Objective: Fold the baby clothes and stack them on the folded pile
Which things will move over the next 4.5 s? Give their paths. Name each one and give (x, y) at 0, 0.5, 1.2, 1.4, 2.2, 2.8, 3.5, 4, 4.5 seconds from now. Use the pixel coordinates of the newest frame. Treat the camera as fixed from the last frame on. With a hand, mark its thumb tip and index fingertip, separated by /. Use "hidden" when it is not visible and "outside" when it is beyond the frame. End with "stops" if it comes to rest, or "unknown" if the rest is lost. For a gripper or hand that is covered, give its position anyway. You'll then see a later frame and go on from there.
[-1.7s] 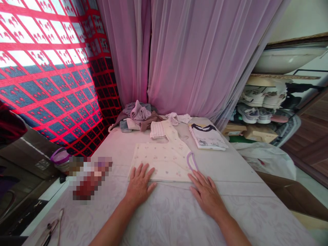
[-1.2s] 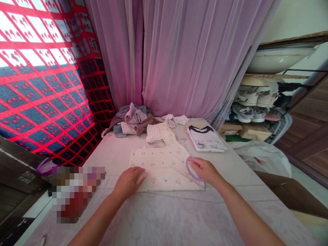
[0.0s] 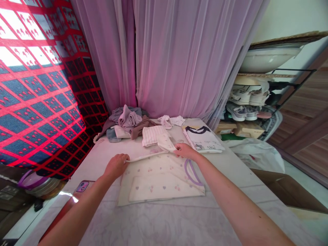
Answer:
cream patterned baby shirt with purple collar: (160, 175) (160, 182) (161, 180) (161, 179) (160, 181) (160, 181) stops
left hand: (125, 163)/(128, 162) (124, 168)/(127, 166) (124, 169)/(128, 169) (128, 165)/(130, 165) (129, 168)/(131, 164) (129, 168)/(131, 163) (129, 167)/(131, 162) (119, 165)/(121, 157) (134, 165)/(136, 161)
right hand: (174, 154)/(175, 152) (186, 172)/(183, 172) (188, 156)/(187, 153) (186, 155)/(185, 150) (179, 175)/(177, 175) (190, 159)/(189, 163) (182, 154)/(181, 151) (167, 164)/(164, 157) (157, 169)/(157, 161)

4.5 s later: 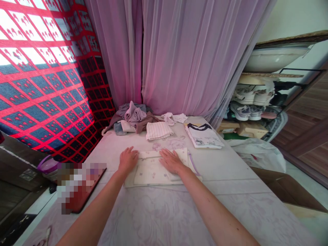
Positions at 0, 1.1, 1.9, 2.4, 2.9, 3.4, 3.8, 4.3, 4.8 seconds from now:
cream patterned baby shirt with purple collar: (159, 168) (160, 168) (164, 168) (165, 169) (166, 169) (163, 168) (163, 168) stops
left hand: (138, 155)/(140, 152) (143, 158)/(141, 152) (168, 168)/(170, 167) (170, 192)/(175, 190) (171, 169)/(170, 170) (146, 155)/(142, 150) (143, 159)/(144, 155) (141, 158)/(143, 155) (144, 158)/(143, 152)
right hand: (159, 159)/(159, 153) (183, 157)/(180, 152) (191, 169)/(182, 166) (189, 171)/(184, 170) (188, 162)/(182, 157) (181, 152)/(181, 153) (181, 150)/(180, 149) (173, 156)/(170, 153) (169, 163)/(165, 161)

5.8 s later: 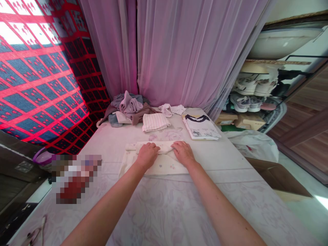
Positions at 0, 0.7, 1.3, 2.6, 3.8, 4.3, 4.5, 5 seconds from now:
left hand: (156, 154)/(158, 151) (159, 155)/(163, 153) (164, 159)/(164, 152) (151, 153)/(145, 143) (148, 152)/(144, 143) (148, 152)/(146, 143) (148, 152)/(145, 143) (142, 150)/(141, 144)
right hand: (175, 149)/(171, 148) (178, 147)/(177, 149) (169, 151)/(168, 145) (167, 148)/(170, 142) (170, 152)/(169, 145) (153, 159)/(155, 149) (157, 162)/(158, 153) (158, 169)/(157, 160)

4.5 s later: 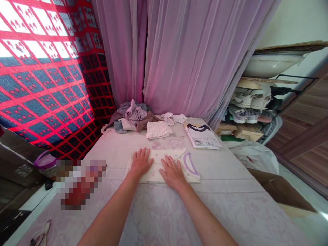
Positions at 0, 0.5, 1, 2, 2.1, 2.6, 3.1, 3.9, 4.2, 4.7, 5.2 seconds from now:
cream patterned baby shirt with purple collar: (159, 165) (161, 165) (160, 166) (160, 165) (160, 164) (162, 167) (167, 167) (167, 161) (179, 160) (179, 163) (178, 163)
left hand: (152, 159)/(149, 150) (147, 157)/(145, 150) (131, 156)/(129, 161) (134, 154)/(132, 158) (134, 153)/(132, 158) (132, 153)/(135, 158) (139, 151)/(143, 152) (157, 151)/(158, 146) (181, 156)/(177, 150) (181, 158)/(176, 152) (181, 164)/(175, 153)
right hand: (161, 169)/(162, 160) (162, 176)/(161, 167) (162, 176)/(161, 168) (162, 177)/(161, 169) (162, 177)/(161, 169) (148, 167)/(148, 157) unknown

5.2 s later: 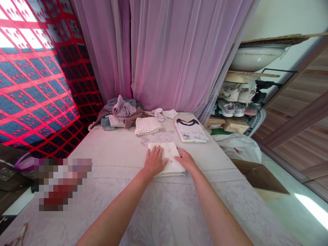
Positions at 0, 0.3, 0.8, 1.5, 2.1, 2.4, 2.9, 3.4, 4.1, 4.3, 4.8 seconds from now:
cream patterned baby shirt with purple collar: (166, 159) (167, 159) (164, 161) (164, 160) (165, 154) (156, 125) (157, 163) (158, 163) (157, 164) stops
left hand: (168, 159)/(163, 149) (168, 160)/(163, 150) (162, 156)/(161, 149) (155, 155)/(151, 146) (156, 150)/(156, 146) (152, 138)/(157, 132) (142, 164)/(140, 159) (144, 162)/(142, 148) (145, 150)/(142, 148) (144, 149)/(144, 148) (153, 158)/(152, 149)
right hand: (175, 157)/(176, 147) (177, 157)/(179, 147) (165, 150)/(163, 144) (161, 157)/(161, 150) (186, 149)/(181, 147) (185, 152)/(180, 149) (177, 158)/(176, 156) (171, 165)/(175, 169) (172, 152)/(171, 156) (172, 151)/(171, 155) (160, 158)/(162, 150)

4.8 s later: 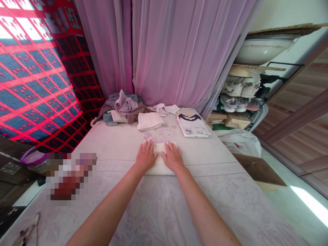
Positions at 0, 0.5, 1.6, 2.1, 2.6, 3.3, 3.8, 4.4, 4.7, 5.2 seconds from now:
cream patterned baby shirt with purple collar: (159, 159) (159, 159) (159, 158) (159, 128) (156, 149) stops
left hand: (156, 152)/(155, 144) (155, 155)/(153, 145) (141, 173)/(145, 172) (143, 119)/(146, 116) (138, 166)/(142, 162) (150, 149)/(145, 139) (139, 153)/(138, 150) (142, 156)/(140, 158) stops
right hand: (163, 152)/(165, 144) (163, 154)/(164, 146) (180, 174)/(171, 168) (178, 120)/(172, 117) (172, 164)/(167, 162) (156, 145)/(161, 138) (158, 144)/(161, 137) (143, 139)/(139, 139) stops

